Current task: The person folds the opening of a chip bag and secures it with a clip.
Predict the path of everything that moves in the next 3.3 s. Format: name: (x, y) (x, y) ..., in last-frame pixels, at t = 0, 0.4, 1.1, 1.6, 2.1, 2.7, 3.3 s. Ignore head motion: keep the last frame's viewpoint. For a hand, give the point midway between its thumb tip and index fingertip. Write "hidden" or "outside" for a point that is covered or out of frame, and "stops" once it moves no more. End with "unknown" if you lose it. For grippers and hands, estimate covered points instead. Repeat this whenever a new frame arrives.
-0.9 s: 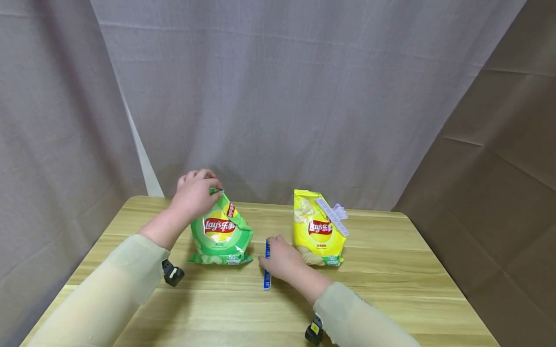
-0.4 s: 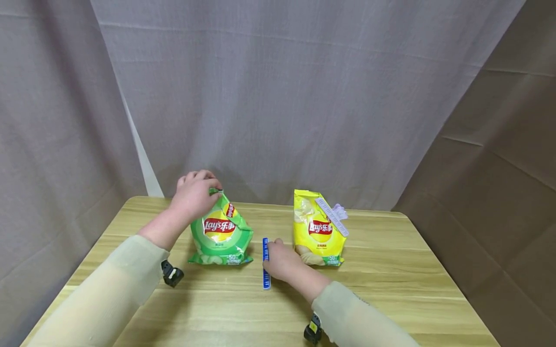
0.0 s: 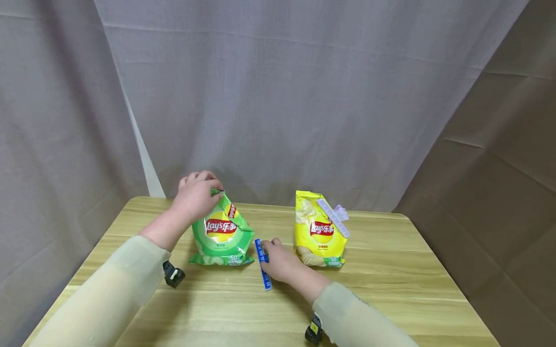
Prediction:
blue bag clip: (263, 264) (263, 265) (263, 266) (261, 268) (263, 268) (263, 252) (261, 235)
right hand: (271, 251) (279, 254) (279, 256) (275, 258) (275, 260) (278, 244) (277, 230)

